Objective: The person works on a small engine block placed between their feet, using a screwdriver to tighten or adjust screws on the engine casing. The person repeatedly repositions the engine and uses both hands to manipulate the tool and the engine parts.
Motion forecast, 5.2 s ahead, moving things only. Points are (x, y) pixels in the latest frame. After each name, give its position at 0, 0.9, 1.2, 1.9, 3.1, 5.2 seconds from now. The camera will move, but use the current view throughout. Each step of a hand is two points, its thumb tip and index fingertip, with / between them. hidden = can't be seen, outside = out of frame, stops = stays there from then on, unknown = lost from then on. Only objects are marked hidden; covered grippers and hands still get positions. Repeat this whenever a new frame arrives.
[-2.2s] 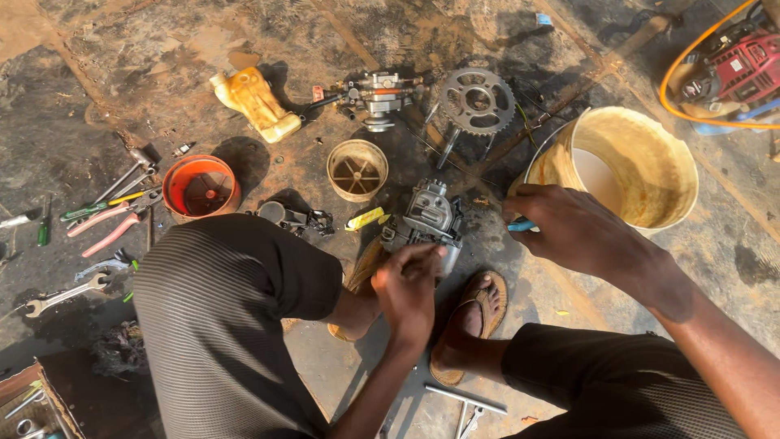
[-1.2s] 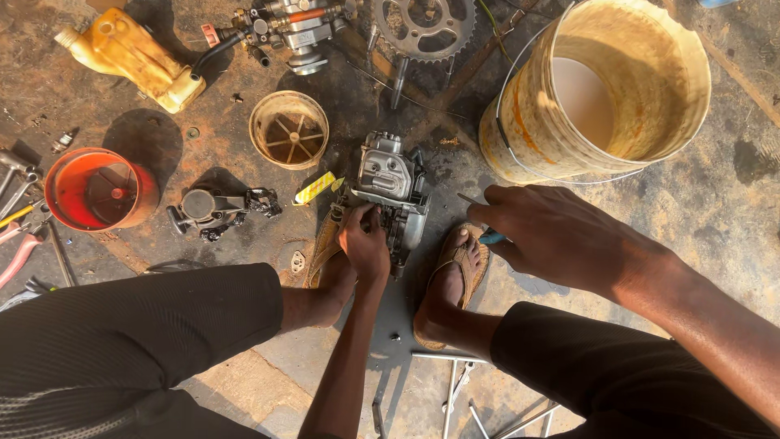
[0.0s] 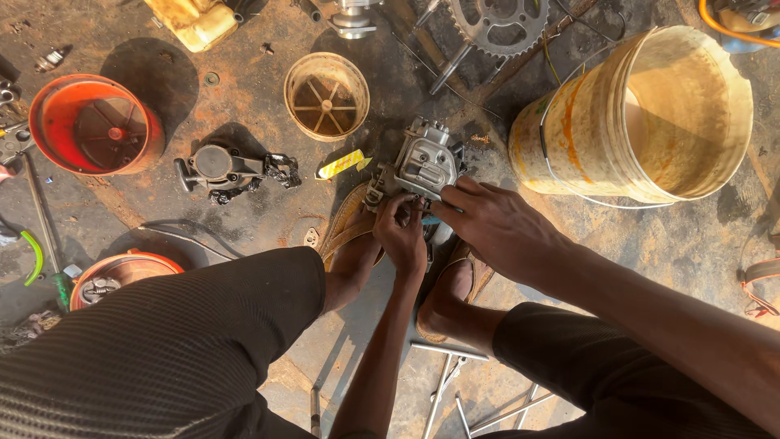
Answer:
blue-handled screwdriver: (431, 219) (424, 219) (421, 217) (417, 209) hidden hidden
right hand: (468, 234)/(437, 209) (456, 216)/(444, 207) (438, 204)/(417, 188) (444, 222)/(408, 208) (434, 198)/(413, 180) unknown

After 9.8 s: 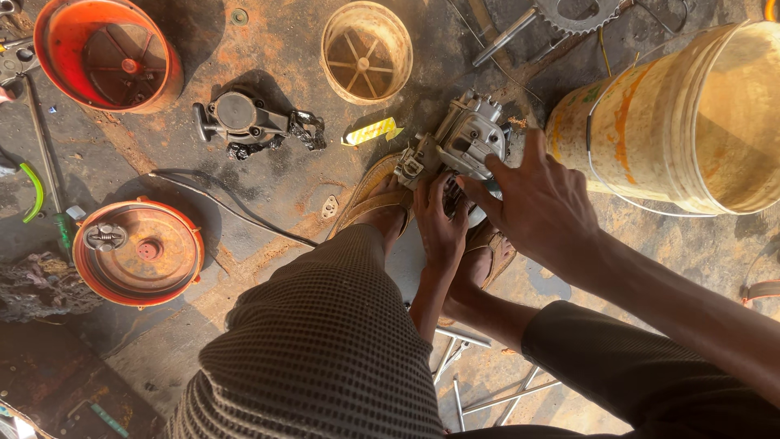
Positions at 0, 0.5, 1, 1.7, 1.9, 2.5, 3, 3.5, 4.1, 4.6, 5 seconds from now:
blue-handled screwdriver: (485, 185) (493, 188) (495, 187) (498, 185) (499, 185) (477, 197) (478, 205) (479, 216) (490, 212) (504, 185) (520, 157)
left hand: (465, 200)/(450, 174) (472, 201)/(452, 174) (474, 199)/(455, 174) (476, 198)/(455, 176) (478, 197)/(456, 175) (469, 189)/(456, 174) (464, 187)/(454, 174) (463, 189)/(455, 173) (463, 185)/(458, 173) (452, 200)/(446, 194) (433, 207)/(433, 201)
right hand: (465, 188)/(489, 162) (482, 207)/(479, 145) (505, 192)/(488, 176) (514, 195)/(481, 170) (501, 219)/(512, 173) (505, 211)/(476, 190) (505, 211)/(451, 188) (517, 207)/(480, 197) (516, 211)/(490, 196) (525, 184)/(510, 171) (533, 182)/(540, 160)

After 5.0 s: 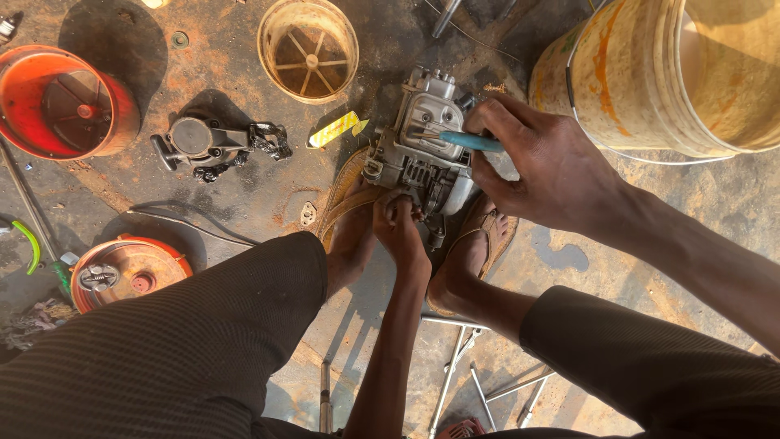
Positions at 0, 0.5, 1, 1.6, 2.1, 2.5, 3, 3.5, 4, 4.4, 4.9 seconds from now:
blue-handled screwdriver: (461, 139) (463, 133) (459, 151) (464, 168) (472, 168) (476, 143) (490, 147) (490, 157) (490, 170) (489, 174) (493, 164)
left hand: (405, 198)/(405, 191) (405, 183)/(413, 185) (405, 183)/(411, 182) (404, 181)/(412, 186) (406, 182)/(413, 188) (408, 184)/(414, 193) (387, 200)/(387, 181) (408, 180)/(396, 169) (410, 179)/(403, 166) (409, 172)/(407, 160) (413, 170)/(415, 159)
right hand: (479, 163)/(481, 138) (481, 157)/(482, 132) (466, 175)/(464, 143) (476, 176)/(465, 154) (489, 179)/(476, 170) (490, 167)/(485, 150) (498, 170)/(498, 152) (503, 176)/(504, 164) (504, 184)/(503, 174) (503, 184)/(504, 175) (510, 178)/(504, 167)

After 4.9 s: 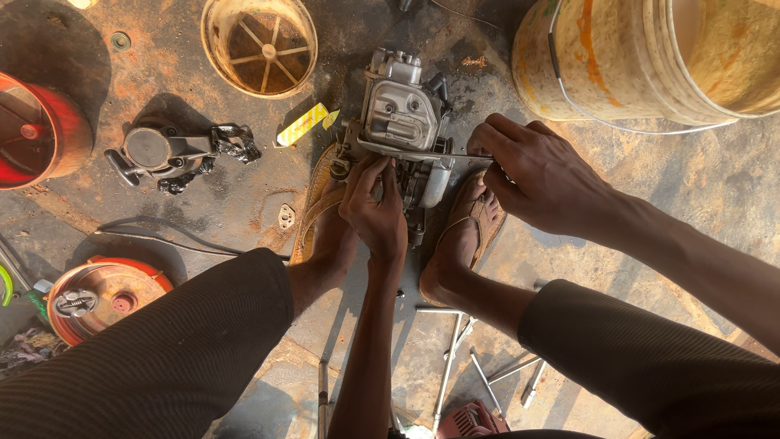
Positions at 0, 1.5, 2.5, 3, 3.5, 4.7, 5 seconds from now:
blue-handled screwdriver: (470, 157) (388, 202) (397, 205) (393, 184) (393, 189) (374, 180) (372, 182)
left hand: (388, 167)/(388, 155) (396, 167)/(384, 166) (391, 171)/(379, 154) (391, 168)/(383, 156) (393, 177)/(386, 162) (389, 174)/(386, 164) (394, 175)/(389, 171)
right hand: (490, 172)/(482, 159) (423, 192)/(359, 192) (378, 186)/(360, 173) (380, 190)/(372, 171) (388, 182)/(367, 162) (429, 181)/(440, 180) (415, 164)/(397, 147)

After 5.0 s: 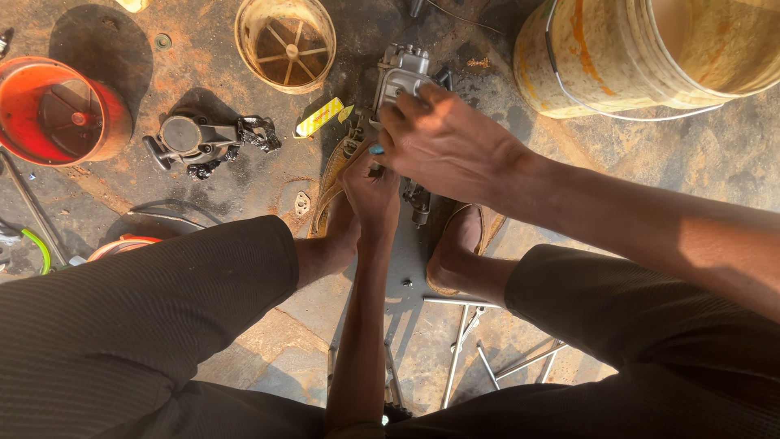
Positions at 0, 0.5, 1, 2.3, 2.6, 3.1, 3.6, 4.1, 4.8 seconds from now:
small grey metal engine block: (403, 124) (404, 128) (403, 120) (415, 124) (417, 119) stops
blue-handled screwdriver: (379, 150) (392, 143) (405, 137) (408, 130) (461, 146) (452, 131) (445, 119) (437, 132) hidden
left hand: (399, 152)/(394, 149) (428, 177)/(357, 114) (431, 178)/(351, 111) (443, 179)/(379, 118) (447, 174)/(387, 122) (448, 169)/(384, 122) (447, 173)/(386, 123) (450, 167)/(389, 121) (444, 160)/(389, 121)
right hand: (417, 133)/(401, 117) (417, 161)/(394, 149) (425, 162)/(375, 135) (392, 97)/(401, 122) (432, 92)/(432, 89) (399, 146)/(405, 119) (434, 77)/(449, 111) (419, 152)/(406, 153) (401, 117)/(404, 99)

